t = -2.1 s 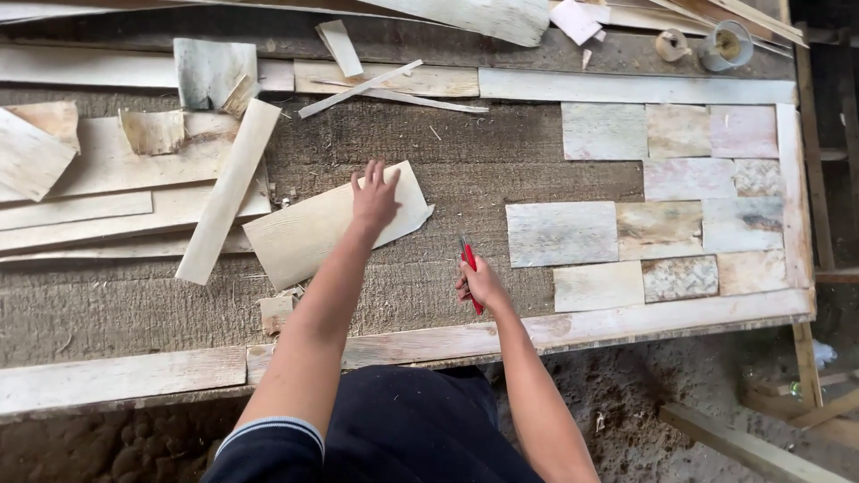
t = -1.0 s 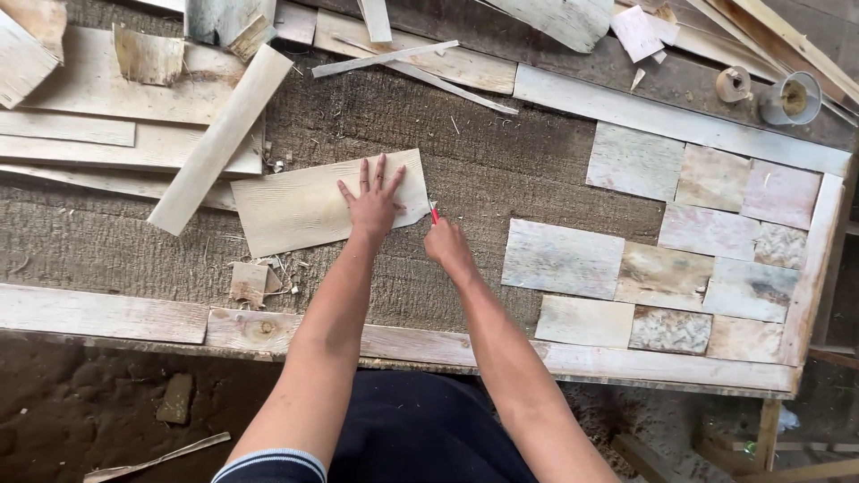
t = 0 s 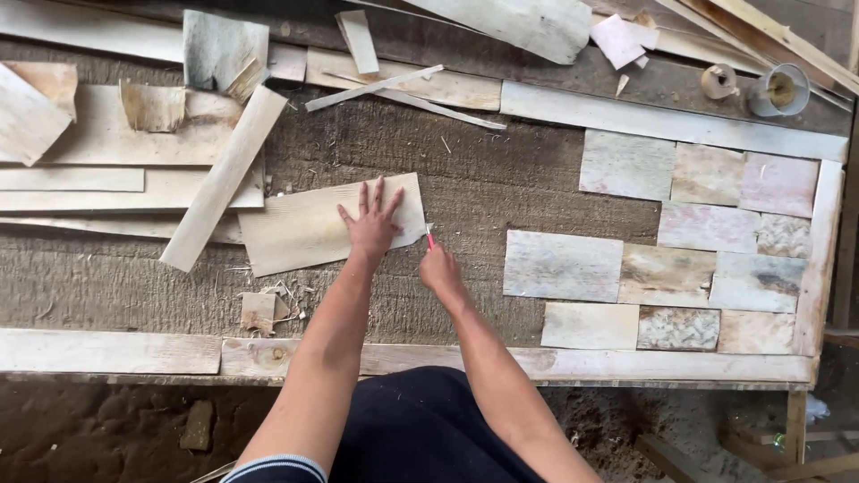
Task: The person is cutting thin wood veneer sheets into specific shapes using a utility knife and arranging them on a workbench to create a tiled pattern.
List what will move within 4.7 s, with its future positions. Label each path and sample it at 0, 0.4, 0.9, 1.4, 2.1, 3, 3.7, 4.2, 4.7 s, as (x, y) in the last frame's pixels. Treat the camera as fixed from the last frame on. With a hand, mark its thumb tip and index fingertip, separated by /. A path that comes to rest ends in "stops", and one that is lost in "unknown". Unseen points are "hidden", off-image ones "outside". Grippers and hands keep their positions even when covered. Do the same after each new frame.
wide pale veneer sheet: (331, 224) (331, 224) (331, 224) (354, 238) (349, 266) (289, 285) (318, 274) (349, 258) (389, 294)
red utility knife: (431, 241) (430, 248) (446, 287) (477, 288) (471, 329) (426, 312) (440, 309) (453, 326) (473, 346)
left hand: (401, 228)/(402, 191) (403, 230)/(403, 192) (404, 236)/(388, 180) (406, 202)/(403, 198) (393, 247)/(376, 237) (344, 238)/(320, 243) (334, 257)/(318, 246) (349, 288)/(319, 260) (375, 339)/(397, 338)
right hand: (426, 257)/(428, 264) (426, 265)/(427, 269) (434, 277)/(431, 288) (459, 275)/(454, 278) (453, 314)/(453, 317) (403, 307)/(411, 314) (405, 308)/(414, 306) (411, 317)/(431, 300) (451, 321)/(456, 308)

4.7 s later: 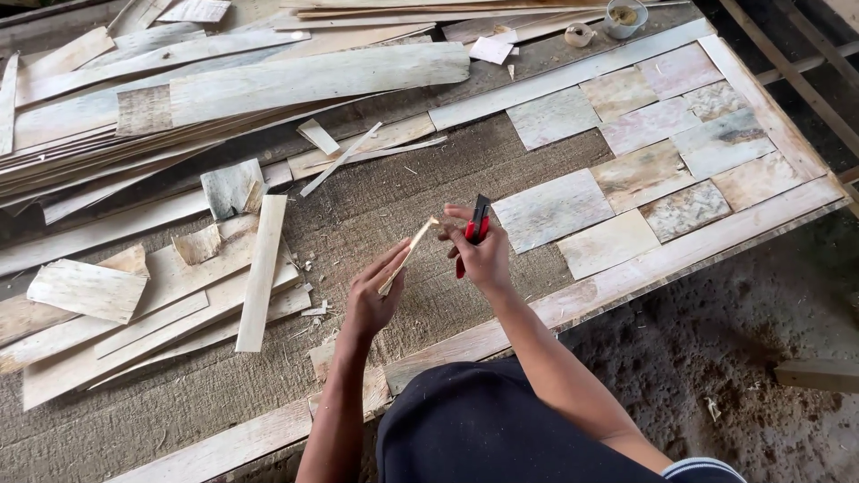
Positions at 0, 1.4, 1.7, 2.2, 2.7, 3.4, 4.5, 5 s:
wide pale veneer sheet: (407, 255) (349, 267) (348, 269) (351, 273) (367, 267) (389, 302) (377, 292) (336, 254)
red utility knife: (474, 233) (440, 219) (423, 230) (438, 222) (433, 216) (442, 215) (448, 198) (426, 229)
left hand: (404, 271)/(414, 252) (378, 286)/(390, 242) (379, 285)/(393, 243) (374, 288)/(386, 248) (345, 249)/(335, 243) (371, 265)/(360, 247) (370, 264)/(368, 257) (373, 266)/(388, 242)
right hand: (447, 222)/(446, 212) (425, 214)/(439, 233) (409, 232)/(426, 244) (419, 217)/(435, 238) (408, 218)/(407, 216) (416, 212)/(417, 223) (432, 193)/(437, 231) (407, 224)/(430, 245)

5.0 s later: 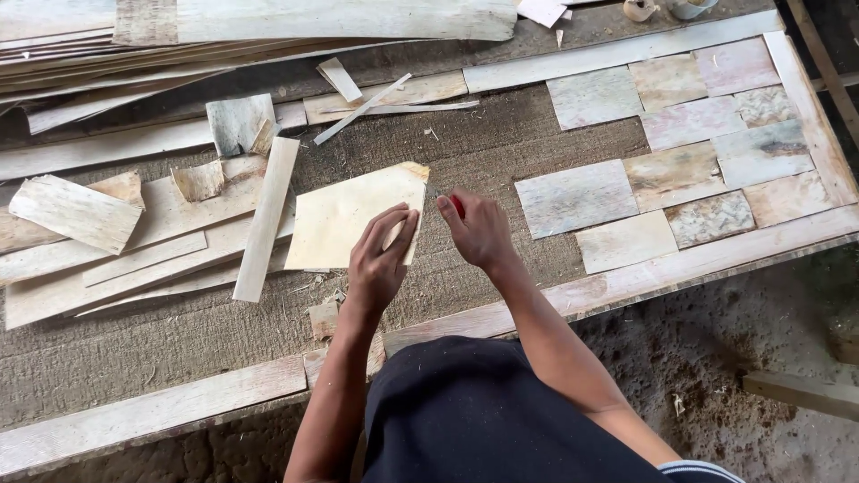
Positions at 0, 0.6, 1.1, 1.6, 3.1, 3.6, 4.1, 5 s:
wide pale veneer sheet: (357, 219) (373, 233) (361, 240) (366, 240) (499, 258) (548, 189) (574, 173) (582, 140)
red utility knife: (456, 205) (460, 188) (451, 205) (461, 207) (561, 210) (637, 198) (679, 178) (674, 142)
left hand: (397, 239)/(419, 216) (408, 255)/(433, 224) (398, 249)/(418, 216) (400, 249)/(417, 215) (492, 196)/(466, 187) (480, 234)/(465, 228) (513, 188)/(482, 178) (522, 161)/(505, 144)
right hand: (438, 197)/(457, 223) (442, 183)/(461, 207) (433, 199)/(453, 219) (444, 198)/(460, 223) (522, 213)/(541, 227) (616, 183)/(627, 190) (660, 166)/(660, 159) (655, 137)/(655, 134)

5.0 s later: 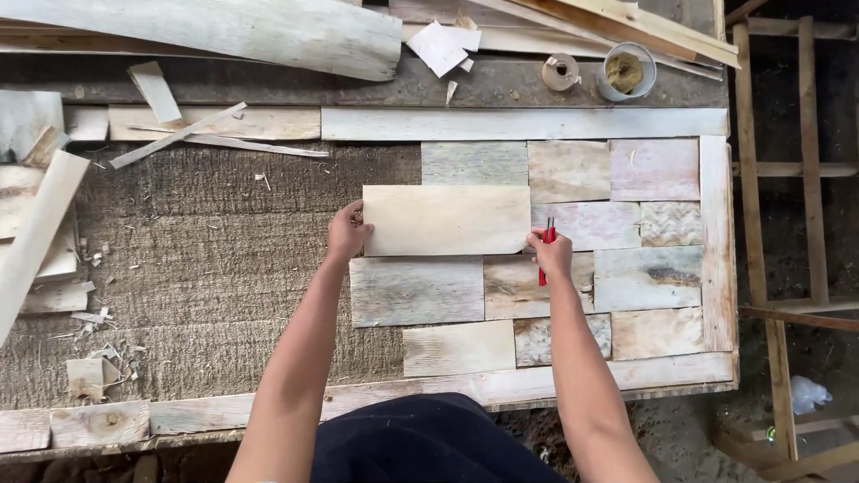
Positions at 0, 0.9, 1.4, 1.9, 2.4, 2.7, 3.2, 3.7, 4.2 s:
wide pale veneer sheet: (447, 220) (446, 221) (445, 218) (360, 249) (258, 317) (231, 319) (241, 313) (223, 318) (221, 303)
red utility knife: (546, 247) (545, 244) (547, 246) (471, 268) (358, 331) (327, 342) (337, 325) (324, 331) (320, 326)
long narrow veneer strip: (34, 248) (34, 248) (34, 248) (34, 248) (34, 248) (34, 248) (34, 248) (47, 234) (37, 237)
left hand: (373, 229)/(361, 203) (372, 230)/(361, 206) (370, 227)/(358, 203) (289, 275)/(254, 252) (184, 350)/(149, 334) (157, 349)/(122, 332) (134, 331)/(116, 323) (32, 316)/outside (71, 329)/(41, 311)
right hand: (527, 237)/(532, 231) (526, 235)/(531, 228) (527, 235)/(531, 228) (445, 264)/(460, 247) (333, 331)/(347, 317) (303, 339)/(316, 329) (318, 323)/(327, 310) (305, 325)/(319, 311) (303, 317)/(316, 310)

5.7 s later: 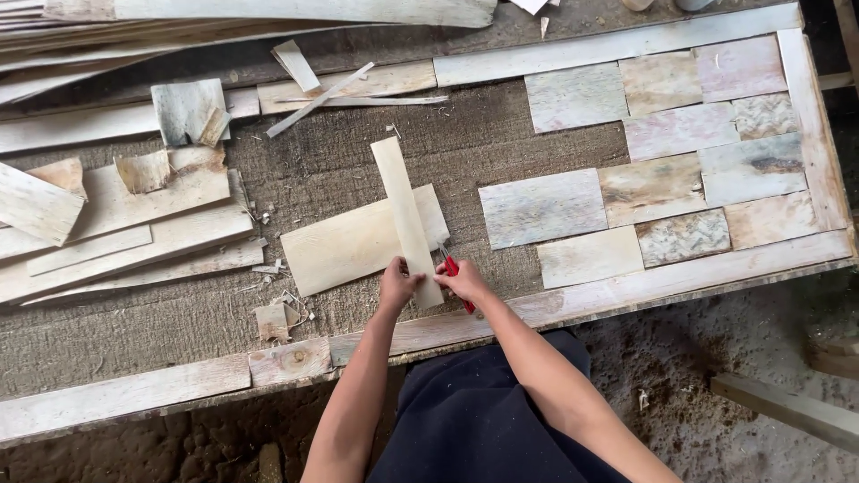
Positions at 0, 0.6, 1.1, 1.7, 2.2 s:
left hand: (423, 274)/(410, 267) (421, 249)/(411, 222) stops

